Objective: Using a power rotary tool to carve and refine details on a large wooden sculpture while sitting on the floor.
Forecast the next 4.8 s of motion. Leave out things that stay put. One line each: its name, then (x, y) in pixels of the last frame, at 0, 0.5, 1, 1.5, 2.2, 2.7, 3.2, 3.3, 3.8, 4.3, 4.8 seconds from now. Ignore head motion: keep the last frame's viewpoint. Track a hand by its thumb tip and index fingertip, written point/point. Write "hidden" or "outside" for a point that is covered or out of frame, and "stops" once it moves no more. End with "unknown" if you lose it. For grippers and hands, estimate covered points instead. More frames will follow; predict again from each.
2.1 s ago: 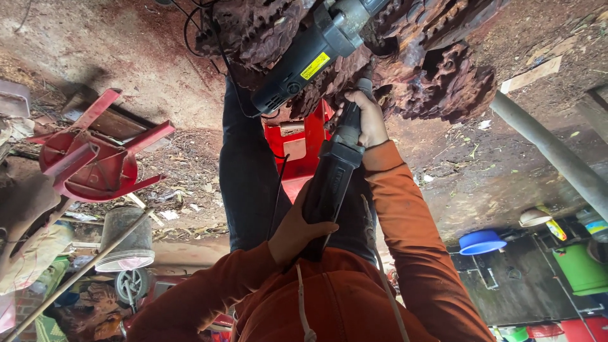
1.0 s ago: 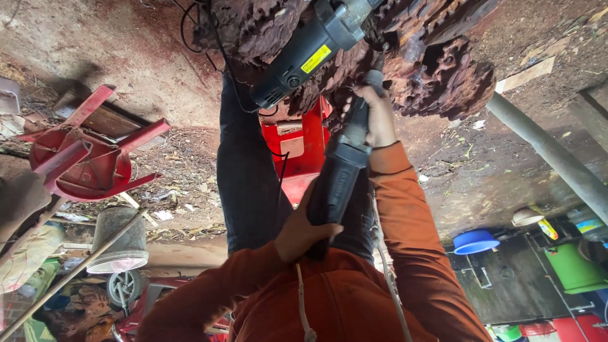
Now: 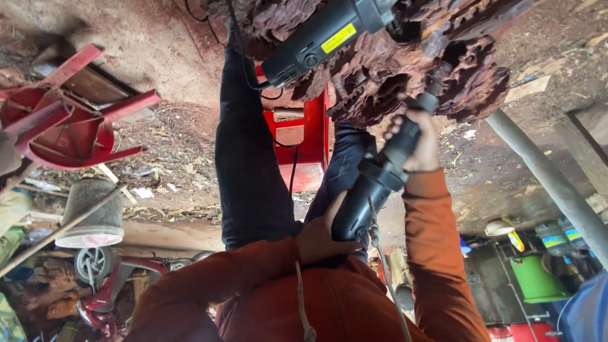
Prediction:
black corded rotary grinder: (382, 173) (435, 204) (472, 208) (495, 198) (457, 199) (428, 205) (368, 198) (358, 192) (338, 167) (351, 161) (352, 160)
bright red square plastic stool: (299, 138) (284, 141) (242, 139) (262, 144) (219, 174) (205, 165) (195, 149) (196, 152) (206, 158) stops
left hand: (364, 251)/(349, 188) (303, 166)/(294, 144) (259, 180)/(246, 155) (297, 183)/(296, 174) (267, 199)/(266, 198) (222, 169)/(221, 171) (214, 172)/(224, 151) (230, 166)/(236, 152) (336, 217)/(324, 173) (348, 211)/(339, 169) (350, 211)/(340, 170)
right hand: (407, 110)/(399, 96) (517, 172)/(508, 155) (547, 181)/(538, 169) (578, 170)/(569, 156) (515, 161)/(506, 150) (483, 174)/(473, 162) (398, 160)/(390, 151) (383, 151)/(374, 138) (341, 117)/(347, 111) (352, 107)/(359, 107) (352, 106)/(358, 110)

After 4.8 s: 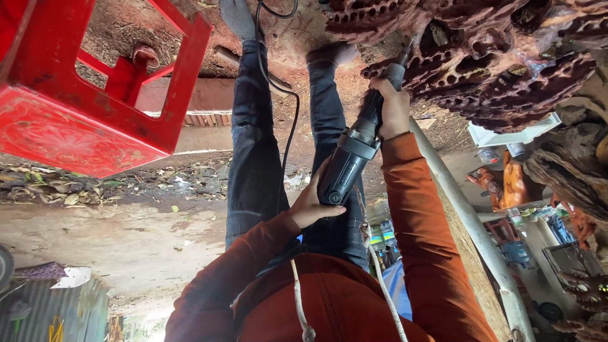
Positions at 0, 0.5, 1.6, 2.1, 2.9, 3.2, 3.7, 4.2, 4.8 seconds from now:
black corded rotary grinder: (356, 147) (359, 145) (383, 134) (404, 117) (396, 110) (393, 109) (385, 107) (387, 105) (400, 96)
left hand: (348, 211)/(334, 157) (354, 210)/(337, 155) (379, 207)/(357, 149) (414, 197)/(381, 141) (409, 191)/(369, 134) (403, 188)/(364, 133) (392, 188)/(355, 131) (399, 187)/(354, 128) (423, 175)/(373, 124)
right hand: (374, 82)/(376, 89) (374, 77)/(378, 82) (392, 61)/(394, 60) (397, 41)/(395, 37) (387, 31)/(383, 25) (384, 31)/(383, 30) (378, 32)/(381, 33) (376, 25)/(376, 31) (380, 27)/(381, 33)

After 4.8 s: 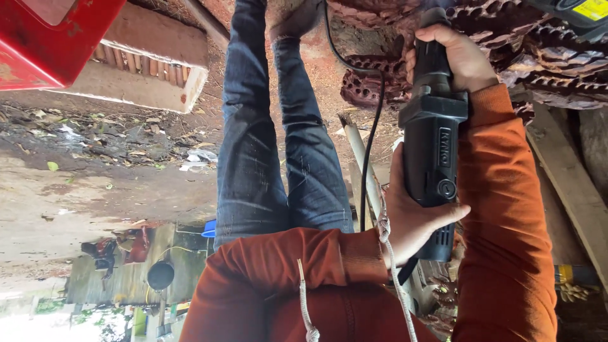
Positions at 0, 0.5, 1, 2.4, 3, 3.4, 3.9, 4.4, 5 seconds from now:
black corded rotary grinder: (433, 119) (414, 130) (413, 133) (427, 127) (468, 90) (463, 91) (458, 86) (454, 82) (454, 66)
left hand: (461, 211)/(407, 142) (413, 217)/(383, 147) (413, 220)/(385, 149) (398, 207)/(407, 133) (451, 177)/(477, 92) (443, 180)/(469, 91) (430, 173)/(457, 83) (409, 162)/(438, 74) (400, 137)/(441, 54)
right hand: (422, 37)/(417, 43) (420, 48)/(414, 51) (420, 50)/(415, 54) (474, 63)/(460, 59) (508, 29)/(490, 22) (505, 30)/(489, 24) (500, 29)/(485, 25) (505, 31)/(487, 27) (511, 20)/(493, 12)

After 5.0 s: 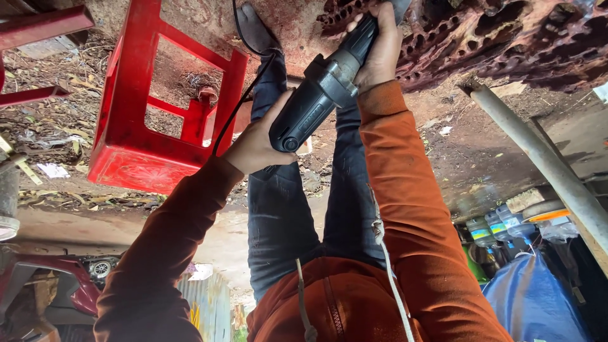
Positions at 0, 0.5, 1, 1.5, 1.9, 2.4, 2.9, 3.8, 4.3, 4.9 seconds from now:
black corded rotary grinder: (329, 83) (311, 66) (329, 69) (327, 59) (328, 52) (331, 67) (331, 80) (333, 74) stops
left hand: (289, 160)/(291, 91) (268, 137)/(275, 69) (287, 145)/(291, 73) (282, 131)/(293, 64) (268, 116)/(297, 50) (291, 144)/(299, 73) (303, 157)/(300, 93) (301, 152)/(302, 88) (305, 150)/(304, 85) (305, 153)/(304, 82)
right hand: (378, 7)/(368, 8) outside outside outside outside outside/(369, 3) (367, 7)/(378, 8) outside outside outside

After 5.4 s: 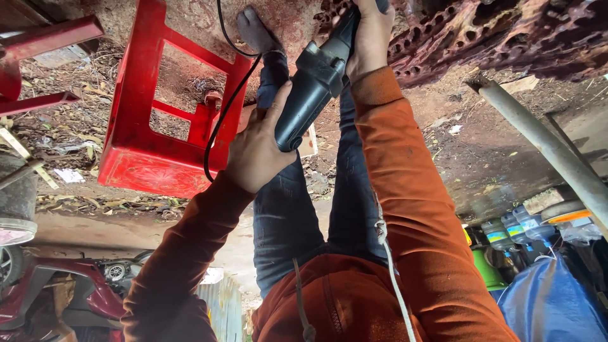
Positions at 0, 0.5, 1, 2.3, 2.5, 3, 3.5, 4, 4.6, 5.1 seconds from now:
black corded rotary grinder: (318, 73) (319, 72) (325, 70) (309, 53) (302, 47) (291, 35) (293, 31) (297, 30) (292, 57) (332, 110)
left hand: (291, 152)/(286, 82) (296, 155)/(286, 88) (299, 153)/(292, 84) (254, 113)/(272, 54) (256, 103)/(265, 47) (232, 78)/(253, 34) (231, 76)/(252, 25) (238, 83)/(255, 21) (237, 116)/(252, 59) (333, 180)/(308, 130)
right hand: outside outside outside outside outside outside/(371, 0) outside outside outside/(363, 2) (338, 44)/(358, 34)

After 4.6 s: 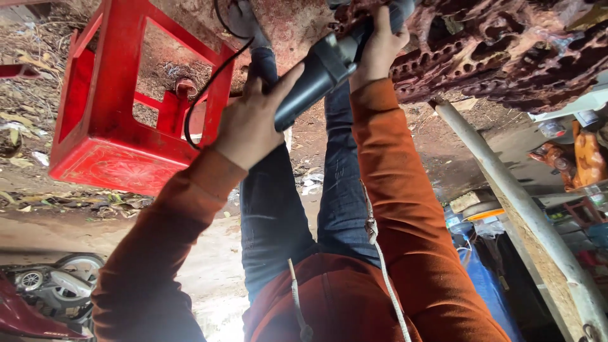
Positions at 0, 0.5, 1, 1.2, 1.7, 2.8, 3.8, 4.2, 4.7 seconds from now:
black corded rotary grinder: (329, 64) (361, 120) (385, 113) (385, 110) (390, 108) (382, 109) (375, 106) stops
left hand: (268, 123)/(300, 64) (358, 190)/(337, 139) (405, 184)/(365, 140) (404, 182)/(365, 135) (410, 184)/(367, 133) (404, 187)/(357, 136) (390, 186)/(353, 130) stops
right hand: (377, 9)/(394, 15) (371, 54)/(389, 46) (375, 47)/(397, 26) (375, 39)/(389, 29) (373, 41)/(378, 34) (366, 42)/(369, 35) (368, 37)/(367, 40) (368, 38)/(365, 41) (370, 42)/(370, 44)

